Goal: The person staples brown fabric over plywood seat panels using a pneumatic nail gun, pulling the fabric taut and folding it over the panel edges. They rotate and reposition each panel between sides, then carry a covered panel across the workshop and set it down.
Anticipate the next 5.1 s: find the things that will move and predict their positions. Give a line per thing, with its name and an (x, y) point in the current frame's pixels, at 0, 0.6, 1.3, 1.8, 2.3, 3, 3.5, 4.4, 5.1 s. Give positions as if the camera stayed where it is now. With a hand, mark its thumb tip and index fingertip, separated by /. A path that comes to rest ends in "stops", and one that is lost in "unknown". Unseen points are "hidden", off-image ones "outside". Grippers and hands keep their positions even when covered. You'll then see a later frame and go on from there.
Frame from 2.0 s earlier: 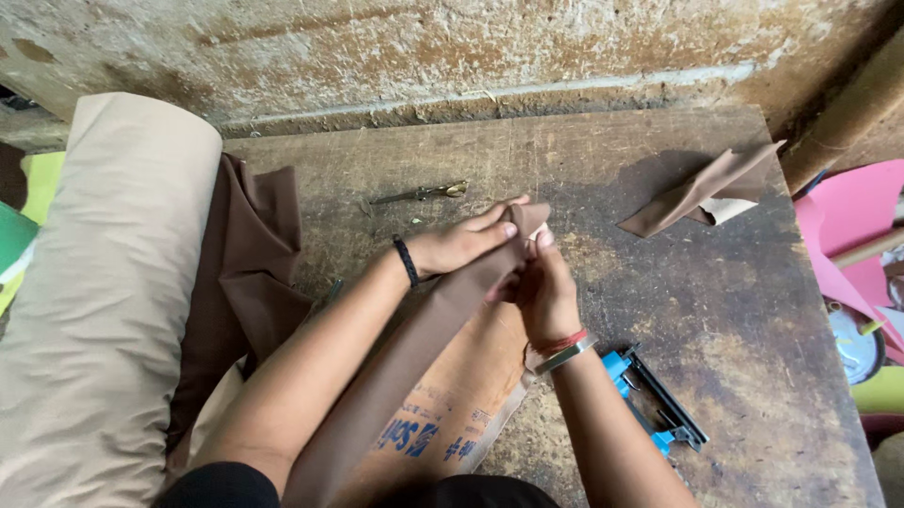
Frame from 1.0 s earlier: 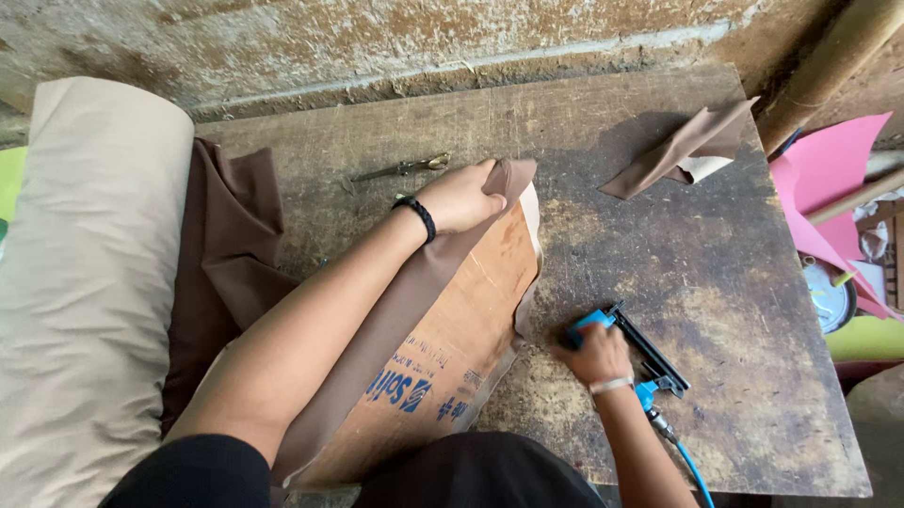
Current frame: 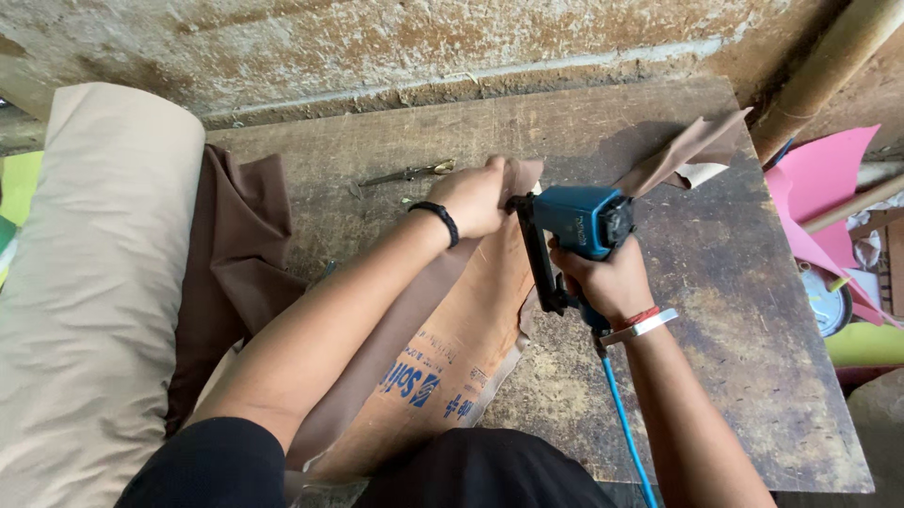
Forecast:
plywood panel covered in brown fabric: (438, 325) (467, 274) (472, 249) (482, 270) (465, 266) (470, 267) (475, 272) (458, 287) (455, 280)
blue pneumatic nail gun: (575, 247) (590, 348) (541, 369) (541, 369) (577, 329) (466, 379) (578, 266) (596, 176) (557, 239)
left hand: (501, 212)/(493, 175) (470, 204)/(460, 167) (406, 334)/(390, 283) (417, 342)/(395, 281) (402, 348)/(382, 280) (411, 351)/(391, 277) (478, 125)/(516, 129) (486, 203)/(502, 121) (501, 250)/(497, 122)
right hand: (555, 257)/(560, 246) (554, 339)/(567, 311) (433, 330)/(427, 328) (449, 353)/(453, 351) (569, 336)/(591, 317) (494, 393)/(499, 376) (571, 288)/(578, 291) (574, 209)/(570, 195) (542, 268)/(540, 244)

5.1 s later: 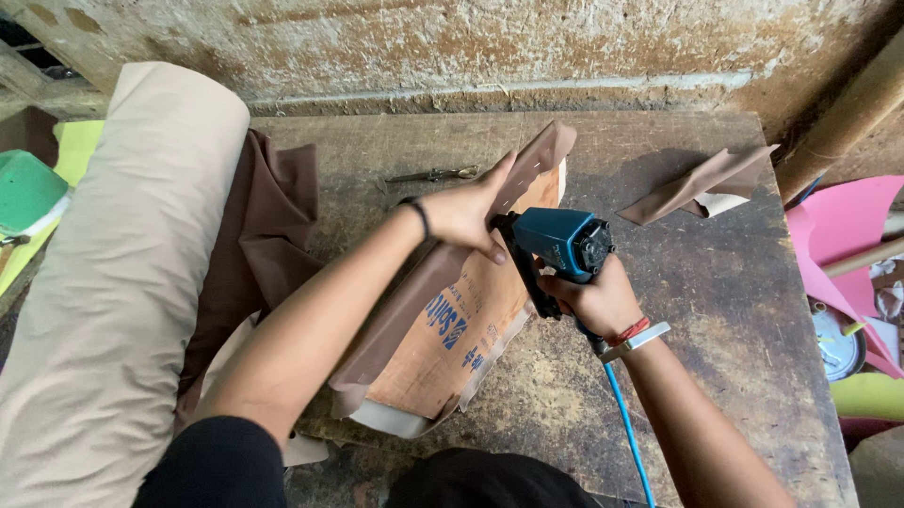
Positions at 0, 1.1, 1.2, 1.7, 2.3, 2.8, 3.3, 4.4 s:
plywood panel covered in brown fabric: (459, 289) (465, 280) (466, 281) (460, 280) (469, 277) (466, 285) (471, 292) (480, 313)
blue pneumatic nail gun: (555, 257) (519, 284) (513, 295) (469, 362) (477, 346) (456, 394) (605, 367) (590, 393)
left hand: (506, 265)/(515, 143) (443, 270)/(472, 187) (445, 276)/(467, 190) (418, 301)/(424, 241) (404, 329)/(428, 241) (418, 304)/(436, 252) (400, 424)/(410, 345) (557, 238)/(553, 165)
right hand: (544, 286)/(544, 263) (515, 310)/(516, 286) (510, 316)/(510, 293) (472, 388)/(481, 377) (476, 371)/(481, 337) (453, 429)/(459, 402) (587, 380)/(610, 343) (569, 219)/(602, 180)

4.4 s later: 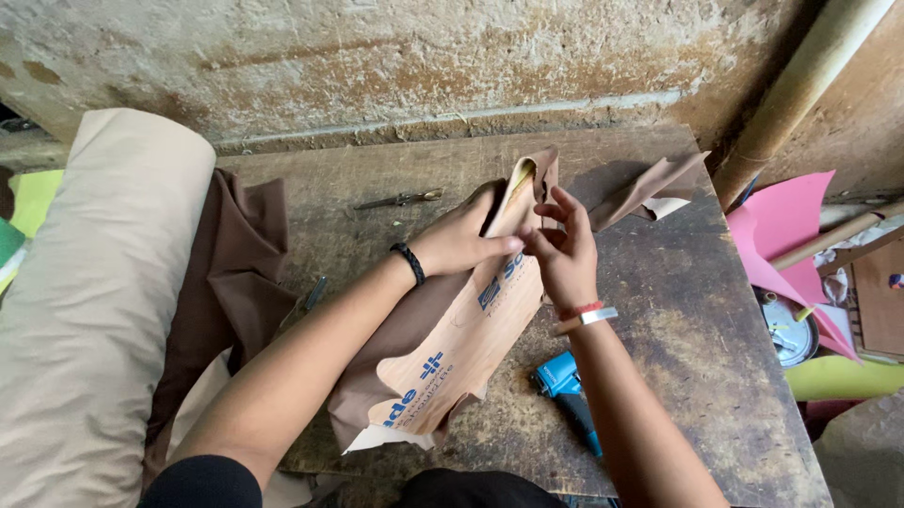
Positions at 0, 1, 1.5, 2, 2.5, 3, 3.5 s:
plywood panel covered in brown fabric: (452, 325) (430, 321) (434, 324) (446, 324) (450, 321) (448, 320) (469, 298)
blue pneumatic nail gun: (569, 395) (569, 395) (569, 395) (577, 383) (602, 217) (594, 233) (582, 354)
left hand: (516, 246)/(507, 180) (528, 195)/(536, 155) (515, 203)/(506, 191) (525, 200)/(509, 183) (522, 196)/(510, 174) (517, 211)/(505, 171) (349, 346)/(385, 299)
right hand: (526, 228)/(553, 190) (539, 196)/(523, 215) (507, 254)/(501, 274) (567, 399)/(584, 379) (566, 229)/(575, 216) (567, 245)/(572, 243) (550, 334)/(559, 311)

